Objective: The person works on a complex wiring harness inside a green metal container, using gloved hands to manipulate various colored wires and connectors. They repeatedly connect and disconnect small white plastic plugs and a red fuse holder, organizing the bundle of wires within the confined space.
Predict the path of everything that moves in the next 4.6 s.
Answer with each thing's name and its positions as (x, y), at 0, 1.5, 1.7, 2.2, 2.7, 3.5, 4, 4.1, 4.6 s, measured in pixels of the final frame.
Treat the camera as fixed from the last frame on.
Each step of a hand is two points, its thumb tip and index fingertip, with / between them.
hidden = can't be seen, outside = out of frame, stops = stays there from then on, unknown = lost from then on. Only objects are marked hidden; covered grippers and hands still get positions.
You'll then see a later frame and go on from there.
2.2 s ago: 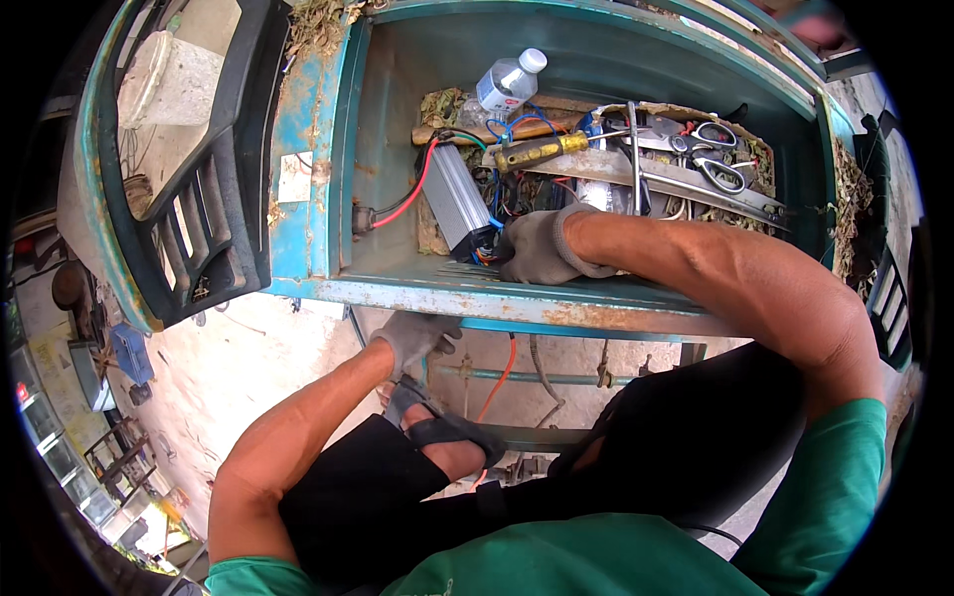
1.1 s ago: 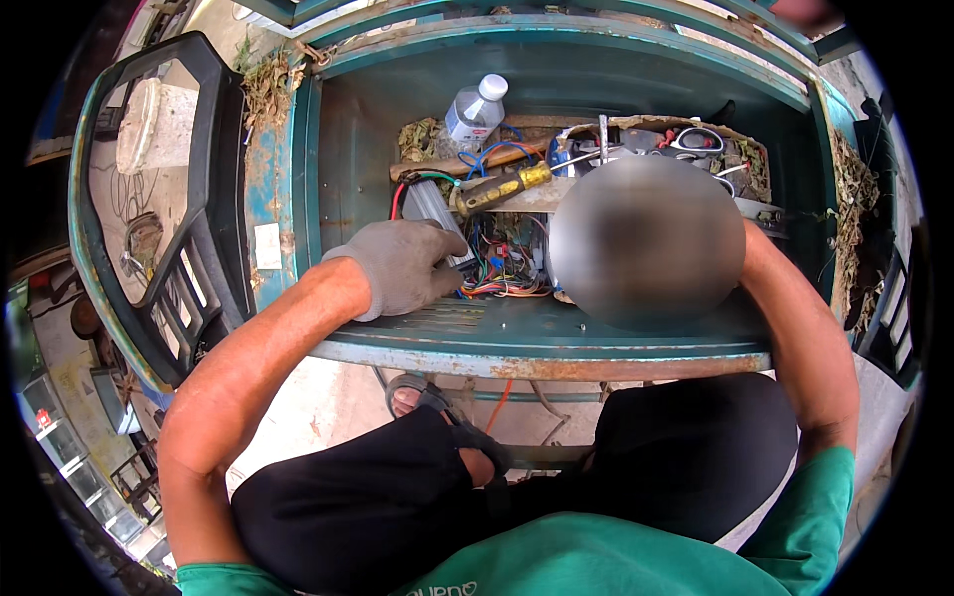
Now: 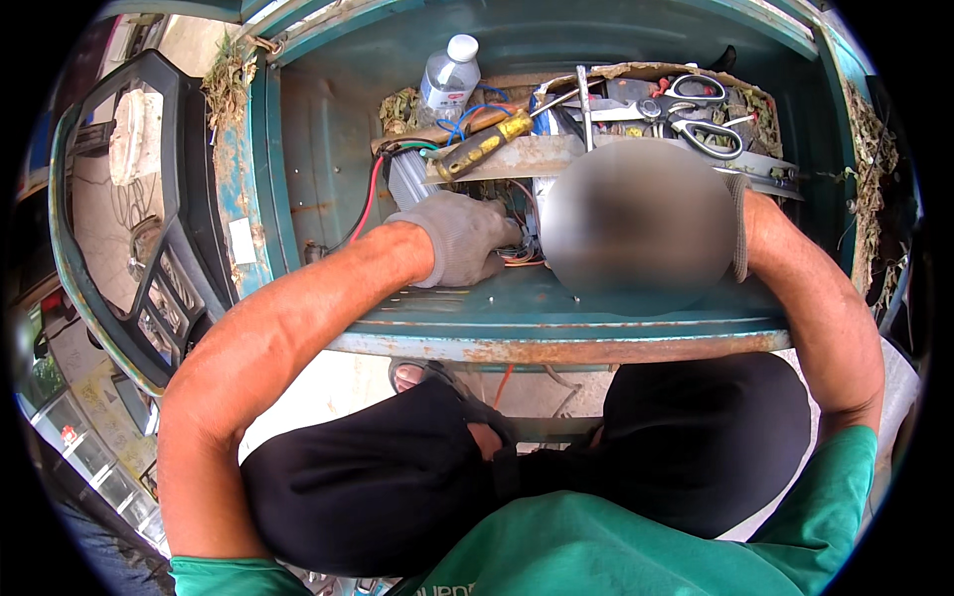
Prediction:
bundle of colored wires with plastic connectors: (516, 241) (454, 238) (467, 236) (477, 235) (477, 237) (463, 250) (464, 249) (466, 246) (476, 271)
left hand: (497, 258)/(505, 240) (444, 265)/(436, 233) (444, 248)/(445, 234) (438, 230)/(441, 231) (434, 237)/(436, 232) (418, 265)/(425, 253) (419, 257)/(425, 248) (421, 255)/(424, 248) (426, 244)/(420, 242)
right hand: (605, 245)/(592, 213) (609, 234)/(600, 206) (613, 226)/(602, 203) (615, 220)/(603, 197) (612, 220)/(599, 196) (530, 250)/(515, 224) (545, 253)/(539, 238) (542, 255)/(536, 240) (492, 272)/(489, 264)

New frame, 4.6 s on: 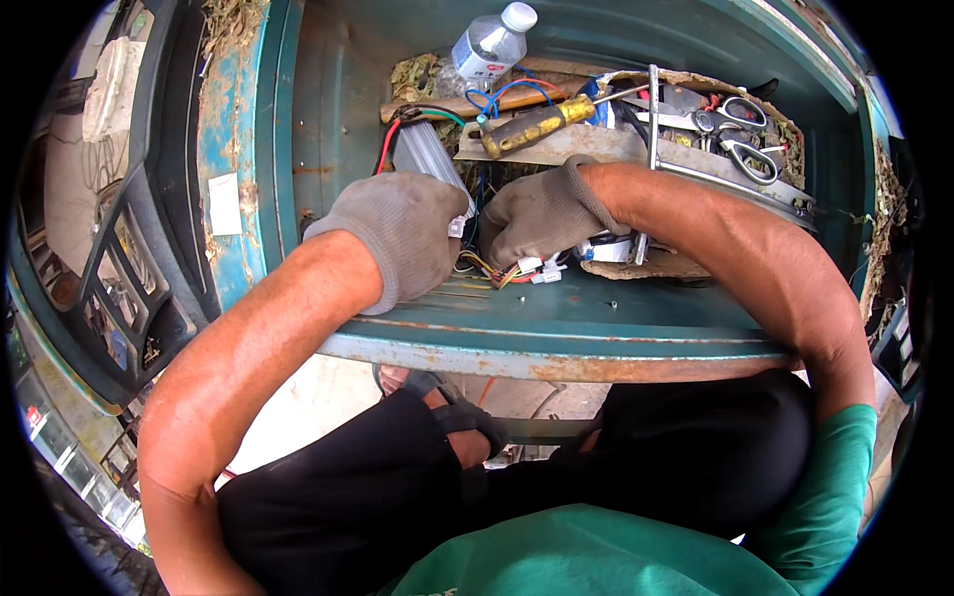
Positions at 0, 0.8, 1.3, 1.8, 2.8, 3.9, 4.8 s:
bundle of colored wires with plastic connectors: (499, 265) (490, 247) (473, 247) (474, 244) (469, 250) (484, 264) (485, 263)
left hand: (445, 229)/(434, 226) (470, 240)/(466, 194) (424, 210)/(429, 195) (442, 204)/(423, 197) (452, 196)/(454, 203) (420, 195)/(458, 181) (411, 196)/(448, 183)
right hand: (512, 267)/(504, 257) (494, 246)/(472, 242) (477, 207)/(453, 223) (472, 189)/(454, 219) (465, 202)/(463, 227) (458, 255)/(465, 250) (458, 253)/(452, 254)

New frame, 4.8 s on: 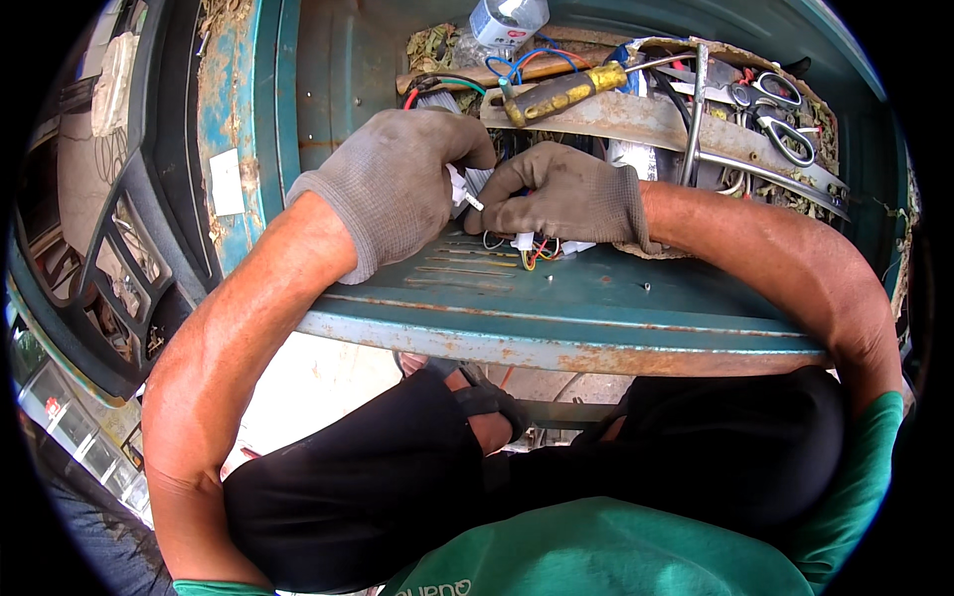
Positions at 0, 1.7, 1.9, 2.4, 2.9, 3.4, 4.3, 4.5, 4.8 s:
bundle of colored wires with plastic connectors: (510, 240) (508, 241) (508, 241) (510, 242) (510, 236) (511, 236) (502, 224) (496, 223) (493, 225)
left hand: (429, 167)/(470, 154) (432, 176)/(465, 167) (432, 180)/(465, 168) (430, 180)/(460, 170) (429, 181)/(459, 171) (440, 189)/(458, 171) (419, 202)/(424, 192) (423, 205)/(425, 198) (427, 208)/(425, 205)
right hand: (481, 228)/(475, 230) (490, 225)/(496, 217) (494, 224)/(498, 217) (492, 223)/(497, 216) (485, 211)/(491, 209) (485, 212)/(495, 208) (560, 226)/(546, 211) (539, 216)/(529, 196) (525, 205)/(506, 178)

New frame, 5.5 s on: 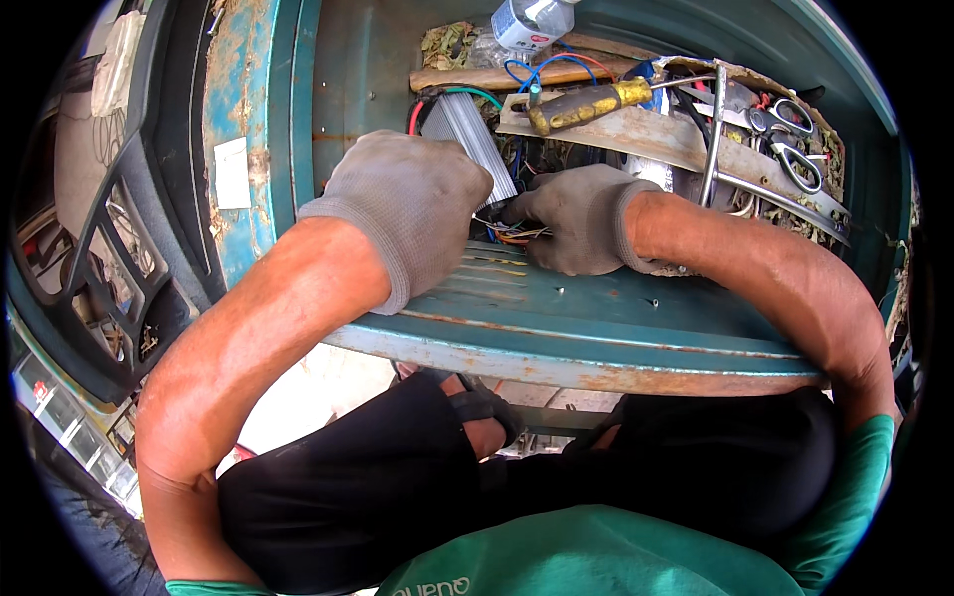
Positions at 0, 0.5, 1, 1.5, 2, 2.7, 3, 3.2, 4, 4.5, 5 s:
bundle of colored wires with plastic connectors: (507, 229) (503, 225) (507, 219) (508, 214) (500, 204) (499, 214) (497, 214) (513, 229) (515, 227) (496, 222) (495, 222)
small white plug with yellow wire: hidden hidden hidden (530, 145) (523, 166) (501, 165) (505, 160) (509, 151) (506, 148) (478, 159) (480, 159)
left hand: (449, 210)/(445, 208) (445, 215)/(441, 214) (437, 213)/(441, 214) (449, 209)/(487, 172) (481, 216)/(483, 187) (467, 186)/(458, 167) (471, 190)/(453, 175) (473, 192)/(449, 180) (472, 175)/(465, 163) (471, 167)/(474, 147) (470, 166)/(484, 147)
right hand: (549, 242)/(542, 225) (520, 231)/(496, 217) (520, 249)/(488, 233) (520, 261)/(489, 240) (527, 261)/(512, 245) (542, 255)/(555, 237) (523, 240)/(534, 232) (497, 207)/(495, 211) (504, 192)/(495, 210) (488, 207)/(494, 217) (493, 207)/(499, 212)

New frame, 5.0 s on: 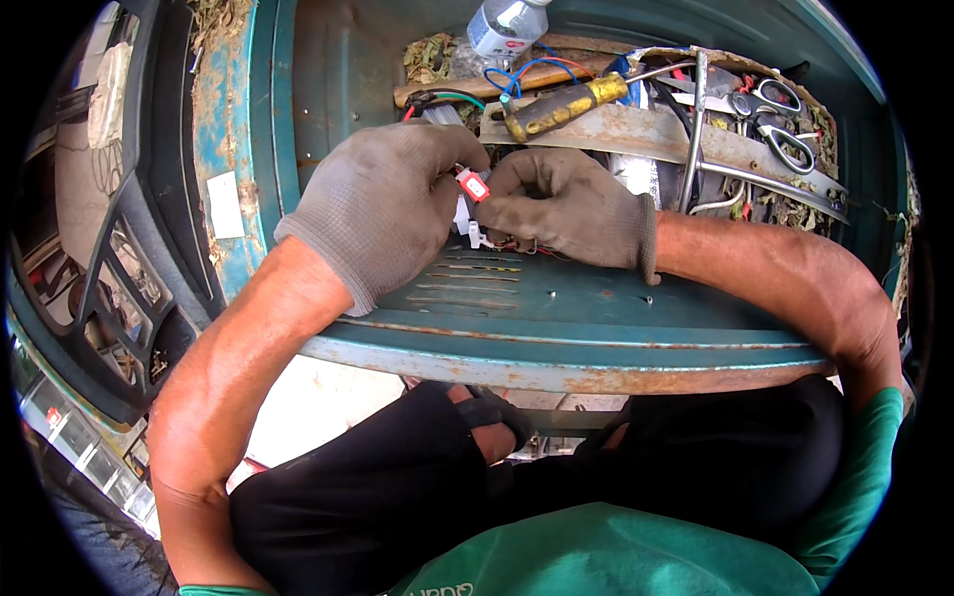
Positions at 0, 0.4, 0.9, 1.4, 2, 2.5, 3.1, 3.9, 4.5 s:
bundle of colored wires with plastic connectors: (483, 232) (484, 236) (485, 240) (485, 239) (489, 240) (491, 241) (500, 244) (517, 251) (537, 252)
small white plug with yellow wire: (462, 171) (468, 174) (473, 175) (474, 174) (473, 180) (467, 185) (471, 196) (475, 213) (482, 217)
left hand: (453, 179)/(466, 159) (454, 178)/(469, 158) (458, 176)/(475, 156) (456, 177)/(474, 158) (454, 188)/(468, 170) (453, 196)/(459, 180) (458, 210)/(467, 191) (466, 229)/(458, 209) (485, 232)/(463, 214)
right hand: (480, 217)/(488, 222) (482, 222)/(489, 223) (481, 225)/(490, 224) (481, 226)/(489, 225) (474, 217)/(491, 229) (473, 210)/(483, 234) (479, 220)/(478, 231) (486, 233)/(480, 242) (492, 237)/(493, 252)

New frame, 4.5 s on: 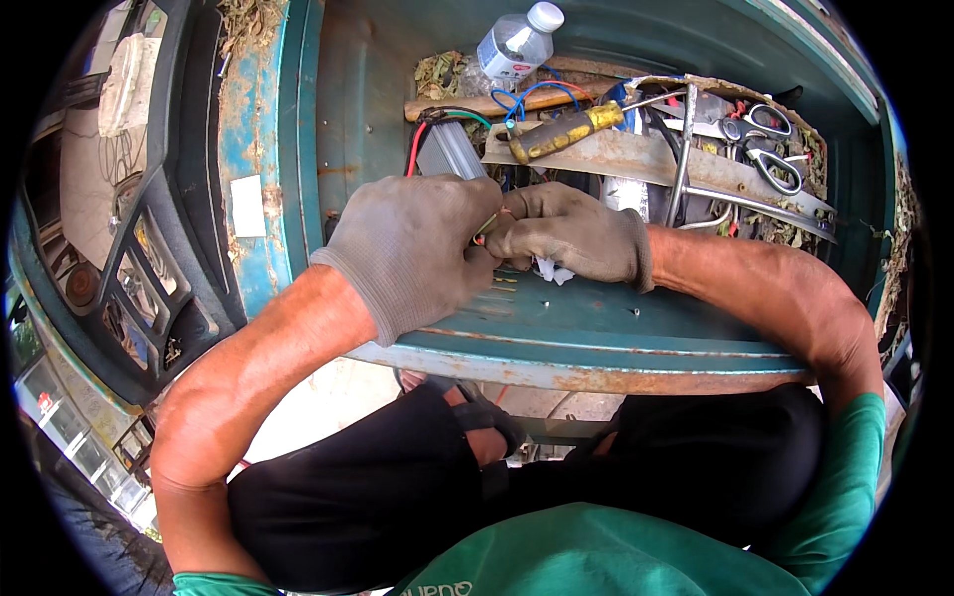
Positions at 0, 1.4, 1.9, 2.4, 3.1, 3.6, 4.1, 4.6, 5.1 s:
small white plug with yellow wire: (484, 229) (494, 207) (492, 214) hidden hidden hidden (488, 208) (487, 192) (499, 160)
left hand: (486, 244)/(467, 226) (464, 221)/(478, 203) (462, 221)/(483, 206) (475, 218)/(487, 204) (476, 230)/(479, 216) (482, 219)/(478, 207) (476, 221)/(486, 207) (461, 191)/(467, 173) (475, 179)/(491, 151)
right hand: (493, 248)/(493, 263) (497, 225)/(489, 238) (488, 231)/(481, 246) (492, 223)/(501, 249) (487, 235)/(484, 253) (487, 218)/(498, 253) (490, 227)/(492, 251) (487, 234)/(482, 254) (480, 211)/(481, 220)

